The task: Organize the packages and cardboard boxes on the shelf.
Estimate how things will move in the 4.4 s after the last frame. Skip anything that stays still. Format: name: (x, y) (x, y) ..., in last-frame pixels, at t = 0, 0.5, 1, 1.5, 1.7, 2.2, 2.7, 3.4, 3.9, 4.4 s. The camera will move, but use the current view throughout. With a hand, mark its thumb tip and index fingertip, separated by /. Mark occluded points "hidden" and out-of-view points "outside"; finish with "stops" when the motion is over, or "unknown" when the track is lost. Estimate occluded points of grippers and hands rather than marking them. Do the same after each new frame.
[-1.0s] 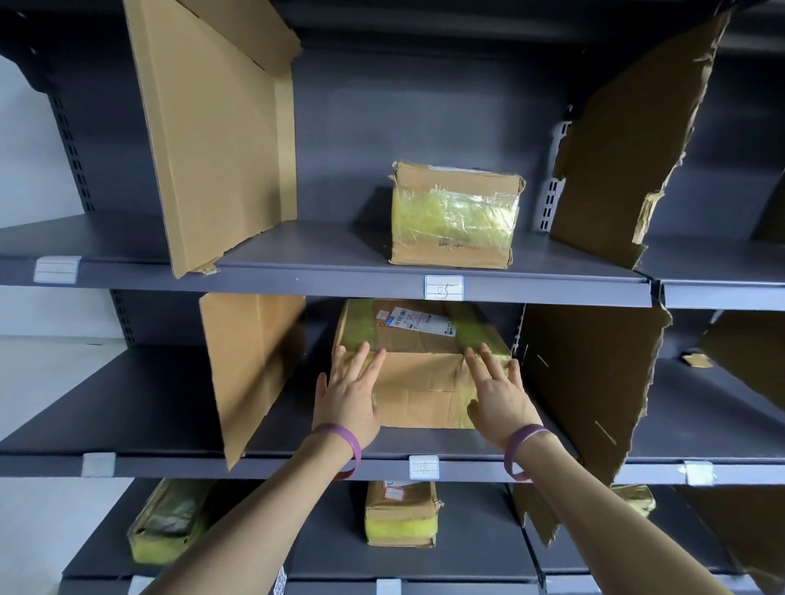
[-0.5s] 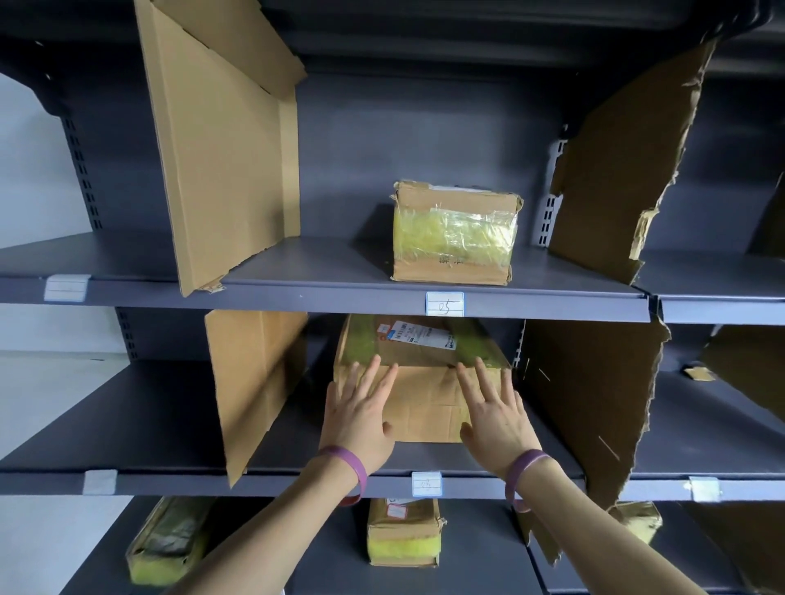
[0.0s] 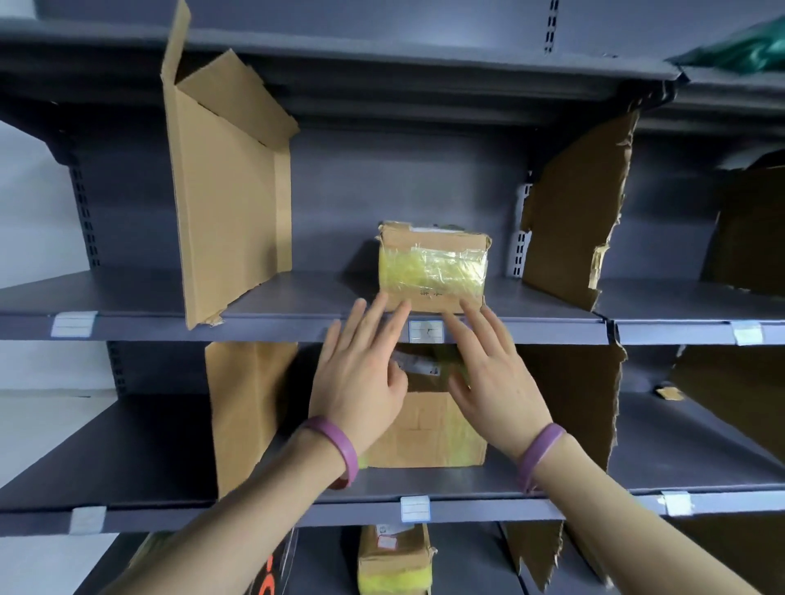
left hand: (388, 361)/(403, 299) (407, 296)/(398, 263) (403, 291)/(393, 267) (391, 329)/(389, 286) (350, 351)/(348, 303) (85, 450)/(106, 385) outside (28, 579)/(41, 524) outside/(98, 577) outside/(120, 580)
right hand: (451, 368)/(445, 315) (452, 315)/(461, 269) (451, 309)/(458, 267) (416, 332)/(420, 287) (369, 351)/(376, 297) (125, 449)/(162, 374) (16, 485)/(65, 404) (68, 589)/(106, 521) outside/(128, 594) outside/(160, 591)

